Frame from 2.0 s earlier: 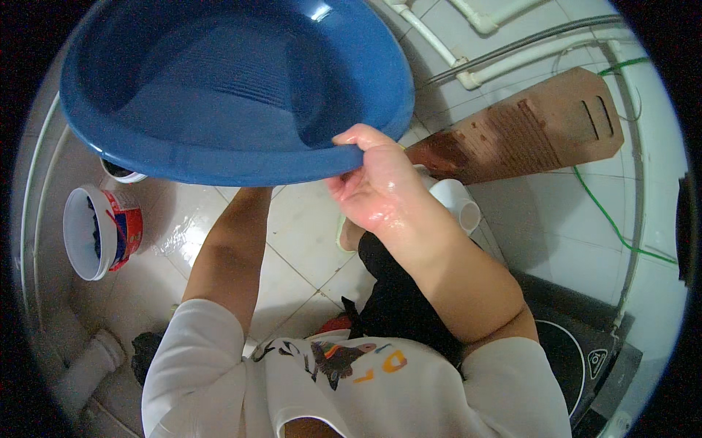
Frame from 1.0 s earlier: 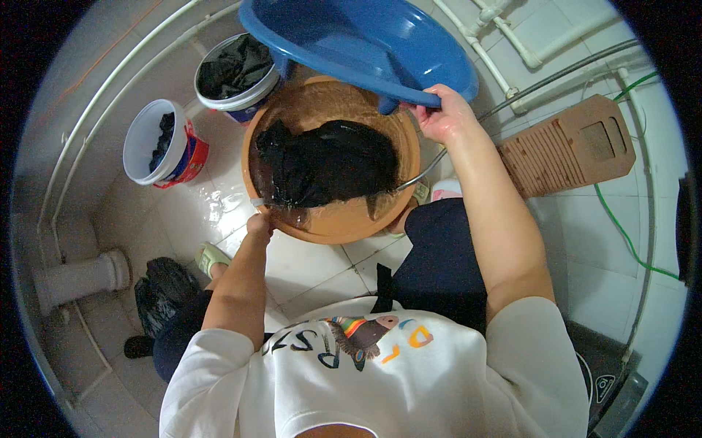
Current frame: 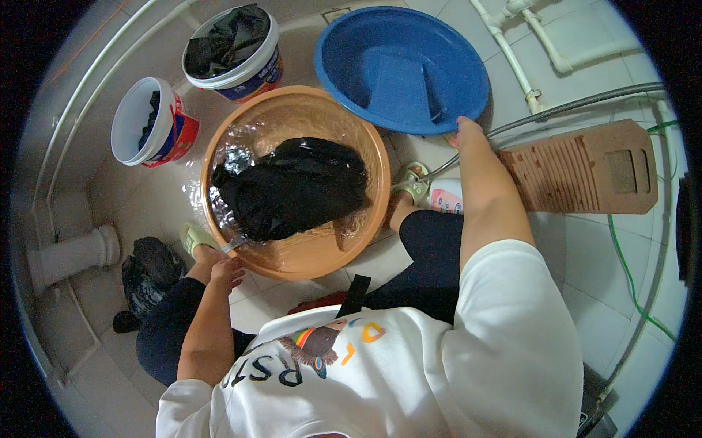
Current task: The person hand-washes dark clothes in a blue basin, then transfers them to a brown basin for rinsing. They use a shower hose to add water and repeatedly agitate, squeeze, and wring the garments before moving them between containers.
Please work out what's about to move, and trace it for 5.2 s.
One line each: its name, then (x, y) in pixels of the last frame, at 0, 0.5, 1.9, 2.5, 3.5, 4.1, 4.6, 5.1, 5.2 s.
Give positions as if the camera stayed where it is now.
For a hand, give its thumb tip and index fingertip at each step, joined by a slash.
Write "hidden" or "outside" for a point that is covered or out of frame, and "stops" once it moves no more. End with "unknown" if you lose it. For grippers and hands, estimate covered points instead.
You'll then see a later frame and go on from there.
metal shower hose: (543, 115) (543, 115) (519, 58) (526, 53) (513, 78) (535, 111) stops
left hand: (236, 255)/(239, 260) (234, 253)/(233, 255) (231, 251)/(230, 254) (231, 256)/(229, 256) (222, 255)/(231, 259) (214, 242)/(208, 242) (266, 188)/(224, 186) (275, 179)/(240, 183) (275, 174)/(242, 181)
right hand: (453, 124)/(460, 122) (506, 94)/(507, 98) (452, 98)/(459, 104) (476, 26)/(473, 24) (397, 130)/(402, 112) (440, 132)/(438, 125) (300, 197)/(293, 161) (294, 178)/(288, 147) (297, 172)/(288, 144)

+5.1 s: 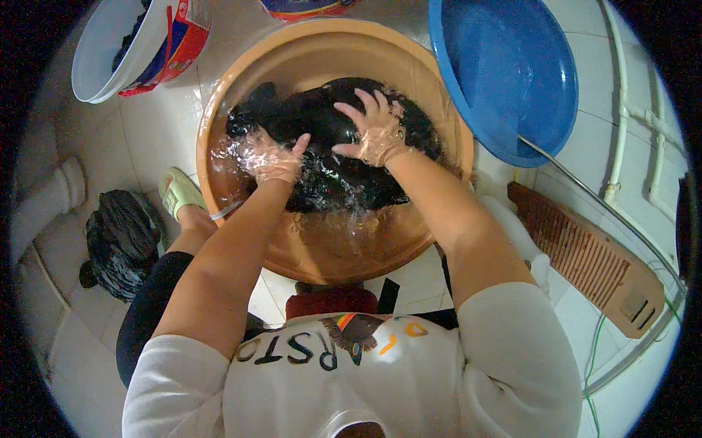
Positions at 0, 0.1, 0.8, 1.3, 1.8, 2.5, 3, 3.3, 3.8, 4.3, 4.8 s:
black garment: (327, 145) (330, 144) (336, 156) (328, 148) (330, 136) (328, 128) (335, 181) (309, 219) (304, 277) (344, 200) (323, 229)
left hand: (305, 138)/(252, 131) (307, 134)/(256, 128) (268, 180)/(249, 155) (312, 178)/(298, 137) (304, 158)/(283, 126) (283, 186)/(258, 160) (227, 228)/(218, 197) (237, 363)/(235, 329) (334, 371)/(307, 314) (262, 234)/(249, 149) (219, 303)/(196, 113)
right hand: (338, 151)/(339, 105) (342, 143)/(341, 99) (411, 151)/(421, 155) (351, 199)/(346, 154) (341, 128)/(347, 105) (345, 177)/(357, 155) (457, 118)/(472, 96) (457, 152)/(495, 122) (328, 237)/(320, 190) outside (460, 373)/(436, 297)

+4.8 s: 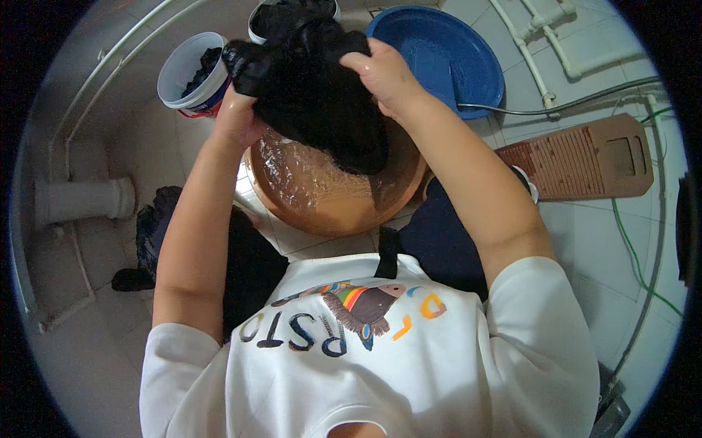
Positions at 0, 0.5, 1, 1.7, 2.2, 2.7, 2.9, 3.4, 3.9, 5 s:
black garment: (313, 90) (266, 148) (214, 92) (286, 119) (317, 124) (334, 120) (331, 125) (295, 82) outside (275, 18)
left hand: (277, 76)/(273, 59) (283, 91)/(274, 72) (160, 75)/(190, 40) (274, 122)/(256, 97) (232, 77)/(230, 68) (223, 72)/(225, 64) (212, 71)/(217, 63) (184, 66)/(194, 59) (184, 59)/(195, 56) (162, 55)/(178, 49)
right hand: (339, 53)/(332, 54) (313, 83)/(345, 90) (339, 129)/(342, 101) (346, 132)/(361, 98) (345, 158)/(331, 121) (358, 154)/(358, 114) (370, 143)/(374, 113) outside unknown

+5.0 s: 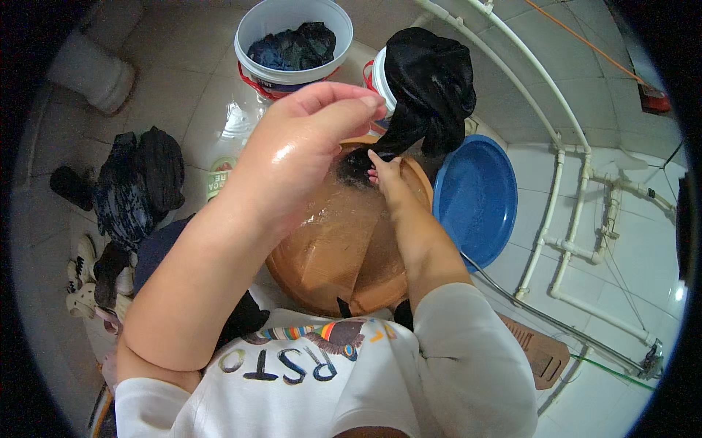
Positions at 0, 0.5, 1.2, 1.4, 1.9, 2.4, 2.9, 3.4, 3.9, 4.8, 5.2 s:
black garment: (426, 90) (431, 86) (430, 120) stops
white bucket with red and blue label: (293, 48) (293, 48) (293, 48) (290, 42) (294, 56) (264, 87) (339, 302) (365, 265) (423, 278) (431, 295) (301, 134)
blue garment: (271, 54) (271, 54) (271, 54) (271, 54) (272, 56) (237, 157) hidden hidden hidden (309, 275) (309, 275)
dark green garment: (308, 46) (308, 46) (308, 46) (308, 46) (307, 43) (282, 72) (324, 241) hidden hidden (369, 243) (369, 243)
left hand: (371, 97)/(385, 101) (381, 104)/(390, 110) (396, 115)/(405, 121) (391, 112)/(400, 121) (384, 125)/(387, 124) (372, 185)/(344, 139) (419, 271)/(398, 267) (410, 266)/(393, 259) (378, 236)/(371, 237) (398, 254)/(393, 231) (299, 127)/(281, 95)
right hand: (373, 153)/(394, 155) (461, 116)/(459, 120) (313, 68)/(338, 58) (301, 70)/(308, 88) (322, 54)/(322, 60) (413, 74)/(409, 94) (447, 252)/(433, 254) (426, 273)/(411, 277) (485, 275)/(473, 272) (514, 289)/(504, 279) (472, 271)/(466, 270)

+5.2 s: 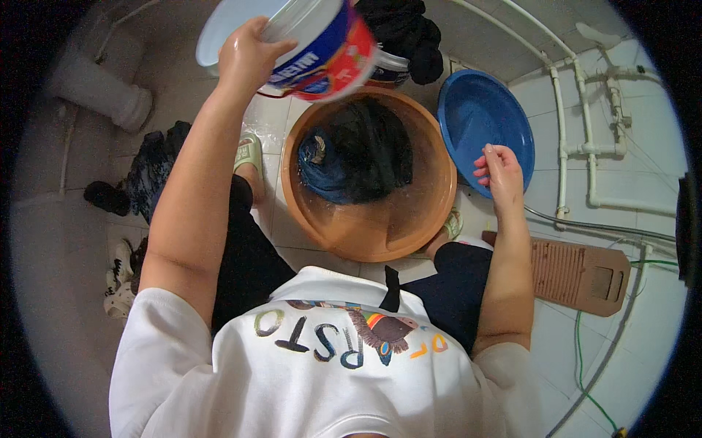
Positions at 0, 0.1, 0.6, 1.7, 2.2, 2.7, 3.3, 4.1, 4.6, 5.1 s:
white bucket with red and blue label: (291, 46) (251, 41) (264, 86) (247, 90) stops
blue garment: (325, 170) (325, 170) (325, 170) (337, 176) hidden hidden (334, 150) (347, 167) (347, 177) (347, 185)
left hand: (289, 42)/(272, 29) (271, 51)/(257, 40) (270, 115)/(273, 103) (338, 50)/(341, 55) (324, 51)/(325, 53) (320, 50)/(320, 56) (322, 37)/(322, 45) (324, 46)/(328, 53) (320, 55)/(324, 64) (323, 45)/(328, 54)
right hand: (486, 144)/(483, 151) (478, 143)/(475, 150) (439, 155)/(440, 160) (345, 186)/(348, 156) (345, 161)/(362, 144) (342, 159)/(353, 149) (359, 138)/(365, 128) (341, 152)/(346, 144) (332, 163)/(340, 155) (325, 174)/(327, 165)

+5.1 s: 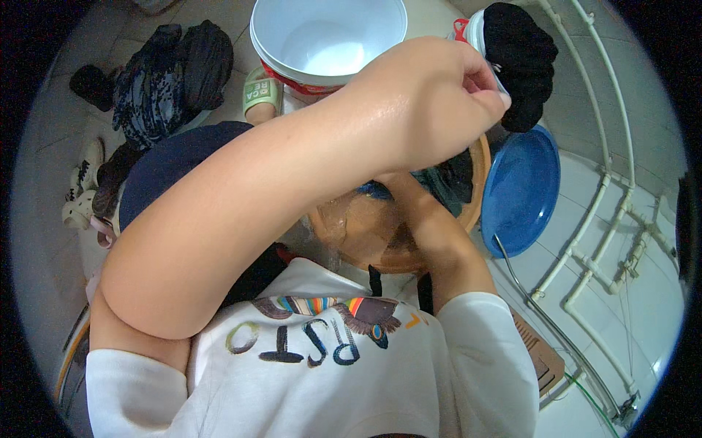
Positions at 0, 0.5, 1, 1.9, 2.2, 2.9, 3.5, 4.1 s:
blue garment: (375, 189) (515, 226) (382, 160) (352, 187) (412, 165) (382, 168) (390, 194) (454, 196)
left hand: (499, 101)/(485, 100) (518, 78)/(495, 69) (505, 83)/(484, 79) (497, 104)/(483, 99) (505, 80)/(486, 77) (497, 66)/(477, 60) (487, 101)/(475, 101) (405, 153)/(449, 112)
right hand: (355, 159)/(361, 148) (616, 328)/(622, 284) (374, 161)/(392, 126) (350, 163)/(353, 152) (457, 176)/(462, 146) (403, 157)/(406, 133) (359, 153)/(370, 135) (498, 207)/(510, 175)

